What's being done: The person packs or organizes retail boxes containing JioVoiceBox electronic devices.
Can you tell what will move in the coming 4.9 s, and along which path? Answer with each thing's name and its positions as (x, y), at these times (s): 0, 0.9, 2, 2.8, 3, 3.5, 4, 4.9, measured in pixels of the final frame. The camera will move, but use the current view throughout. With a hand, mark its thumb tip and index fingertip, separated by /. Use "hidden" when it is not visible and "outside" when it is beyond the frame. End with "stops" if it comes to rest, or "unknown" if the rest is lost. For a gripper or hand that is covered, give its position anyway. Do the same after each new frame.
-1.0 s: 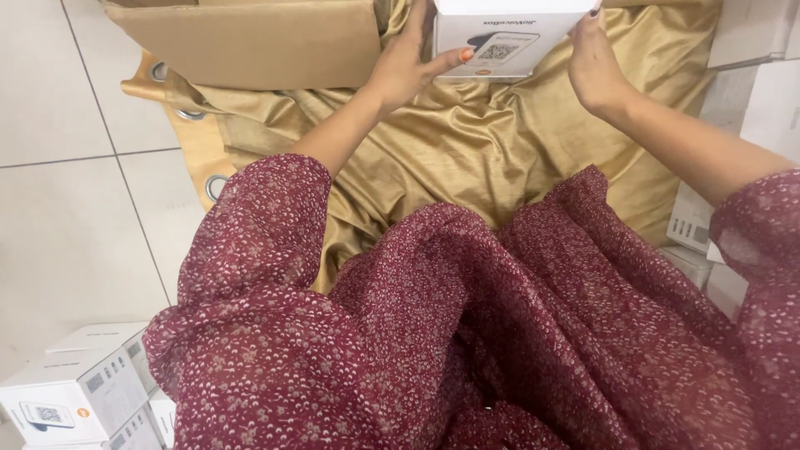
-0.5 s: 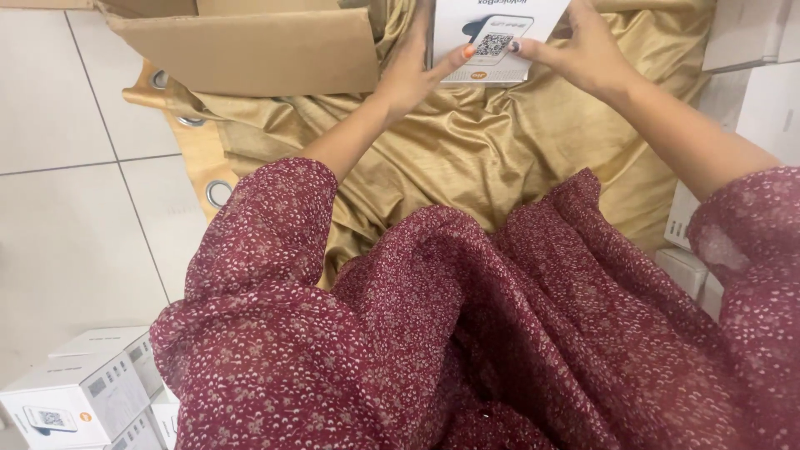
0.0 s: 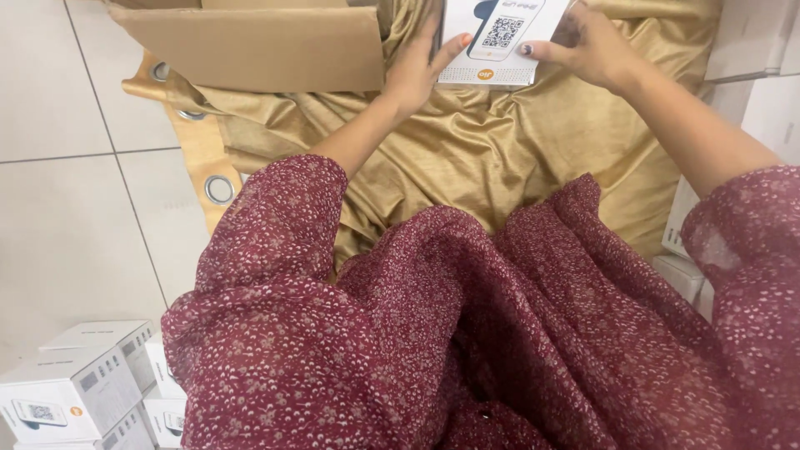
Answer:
white JioVoiceBox retail box: (498, 34) (497, 30) (493, 25) (495, 3) (495, 5) (491, 7) (489, 9) (505, 12)
left hand: (468, 39)/outside (467, 19)/outside outside (450, 11)/outside (430, 3)/outside outside outside (508, 47)/outside
right hand: (529, 52)/(534, 26) (522, 32)/(528, 23) (517, 26)/outside (507, 38)/outside (507, 51)/outside (531, 16)/outside outside outside

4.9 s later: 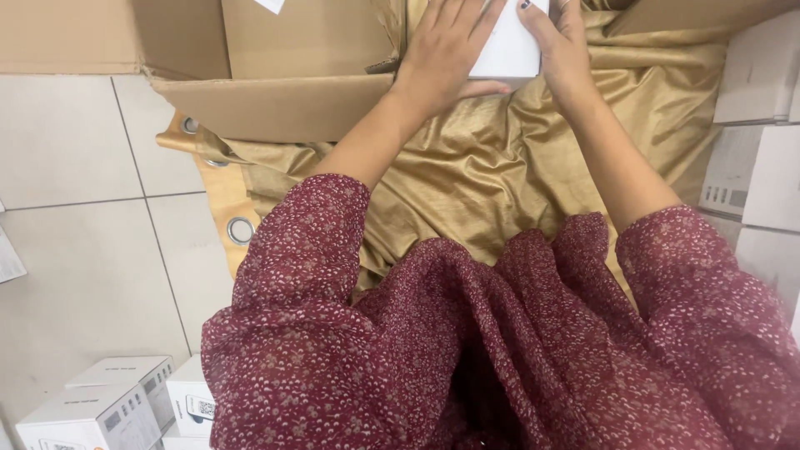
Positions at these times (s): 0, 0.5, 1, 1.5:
white JioVoiceBox retail box: (500, 42) (493, 56) (546, 17) outside
left hand: (504, 74)/outside (509, 55)/(483, 0) outside outside
right hand: (531, 8)/outside (553, 39)/(551, 15) (652, 150)/(623, 17) (765, 87)/outside

